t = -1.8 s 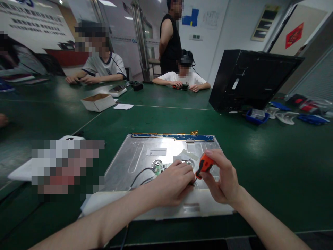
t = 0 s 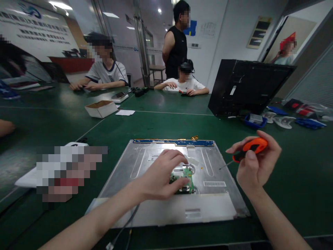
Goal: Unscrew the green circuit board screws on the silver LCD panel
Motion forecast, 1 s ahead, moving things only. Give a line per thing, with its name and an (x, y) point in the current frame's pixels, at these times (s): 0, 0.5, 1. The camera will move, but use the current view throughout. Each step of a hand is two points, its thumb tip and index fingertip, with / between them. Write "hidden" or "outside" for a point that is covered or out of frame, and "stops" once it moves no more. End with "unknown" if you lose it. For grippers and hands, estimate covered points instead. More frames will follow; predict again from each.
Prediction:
orange and black screwdriver: (249, 149) (210, 177) (208, 171)
silver LCD panel: (171, 179) (171, 179) (178, 178)
left hand: (187, 180)/(188, 168) (129, 190)/(135, 171) (136, 199)/(144, 175)
right hand: (246, 150)/(256, 134) (206, 175)/(209, 182) (205, 170)/(207, 174)

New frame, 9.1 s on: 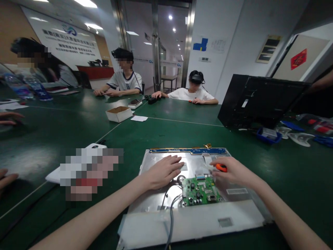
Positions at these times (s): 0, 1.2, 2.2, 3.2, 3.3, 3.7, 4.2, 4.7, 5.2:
orange and black screwdriver: (221, 167) (215, 181) (220, 172) (216, 174) (216, 174) (214, 172) (178, 162) (165, 180) (172, 168)
silver LCD panel: (191, 190) (183, 187) stops
green circuit board with cable: (201, 191) (190, 190) (191, 175) (189, 190) stops
left hand: (180, 170)/(186, 165) (173, 188)/(180, 182) (177, 178)/(177, 184) (171, 188)/(180, 178) (169, 184)/(175, 177) (166, 175)/(167, 178) (168, 167)/(169, 170) stops
right hand: (212, 174)/(209, 168) (208, 187)/(201, 180) (210, 181)/(207, 172) (211, 176)/(210, 179) (211, 176)/(211, 179) (209, 173)/(211, 177) (178, 167)/(177, 168) (164, 186)/(160, 184) (170, 173)/(168, 174)

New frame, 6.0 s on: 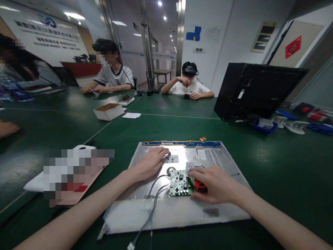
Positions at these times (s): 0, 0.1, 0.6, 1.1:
orange and black screwdriver: (200, 185) (201, 185) (206, 174) (208, 178)
green circuit board with cable: (187, 183) (187, 182) (188, 174) (189, 182)
left hand: (162, 160)/(170, 157) (162, 160)/(170, 157) (164, 161)/(170, 158) (172, 193)/(177, 172)
right hand: (192, 198)/(187, 178) (193, 193)/(190, 179) (194, 181)/(198, 176) (200, 192)/(198, 178)

